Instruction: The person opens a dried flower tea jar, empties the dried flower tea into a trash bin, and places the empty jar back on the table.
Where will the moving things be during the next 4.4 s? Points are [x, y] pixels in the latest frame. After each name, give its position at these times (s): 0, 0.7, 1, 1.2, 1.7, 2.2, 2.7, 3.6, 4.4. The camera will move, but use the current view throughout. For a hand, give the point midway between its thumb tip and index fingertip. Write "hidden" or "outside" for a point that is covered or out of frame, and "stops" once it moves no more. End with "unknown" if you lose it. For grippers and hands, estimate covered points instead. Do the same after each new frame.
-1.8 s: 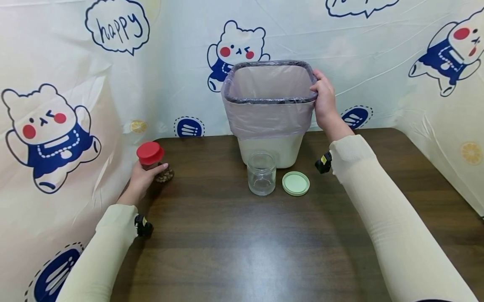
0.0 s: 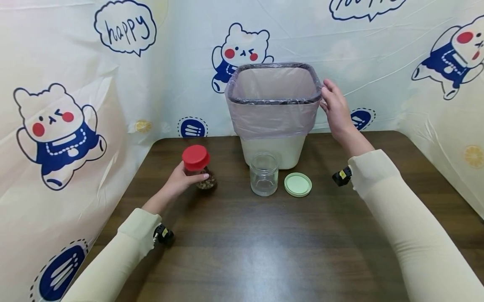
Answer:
clear jar of dried flower tea: [202, 172] [219, 181] [227, 188] [232, 191] [244, 200] [253, 206] [258, 209] [266, 212] [267, 215]
red jar lid: [196, 157] [214, 166] [223, 172] [228, 175] [241, 183] [251, 189] [257, 192] [266, 196] [267, 199]
left hand: [195, 166] [213, 177] [222, 183] [227, 186] [239, 194] [249, 200] [255, 203] [264, 207] [264, 210]
right hand: [318, 83] [316, 94] [315, 103] [316, 109] [308, 131] [294, 149] [273, 177] [260, 196] [255, 200]

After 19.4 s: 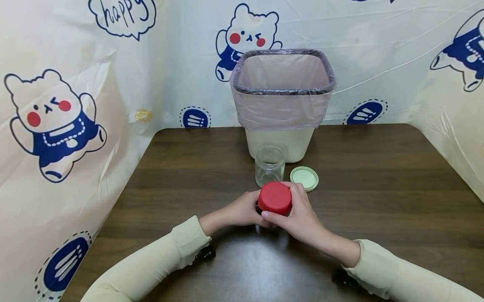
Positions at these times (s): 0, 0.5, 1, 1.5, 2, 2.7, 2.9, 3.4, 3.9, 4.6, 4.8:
red jar lid: [275, 198] [275, 196] [278, 189] [285, 180] [293, 173] [301, 167] [303, 167] [306, 165] [308, 166] [306, 175] [305, 177]
right hand: [264, 200] [263, 197] [265, 190] [272, 181] [282, 173] [291, 167] [293, 167] [295, 164] [296, 165] [293, 176] [292, 178]

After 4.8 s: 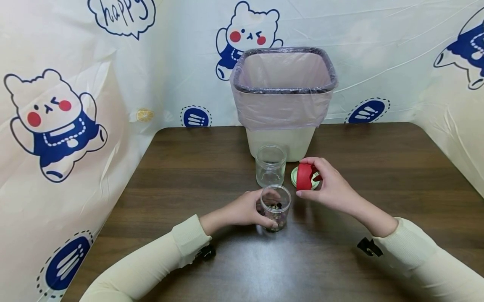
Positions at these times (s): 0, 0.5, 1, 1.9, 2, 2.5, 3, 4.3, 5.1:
red jar lid: [306, 177] [305, 183] [305, 190] [305, 199] [305, 200] stops
right hand: [293, 178] [293, 184] [291, 191] [291, 201] stops

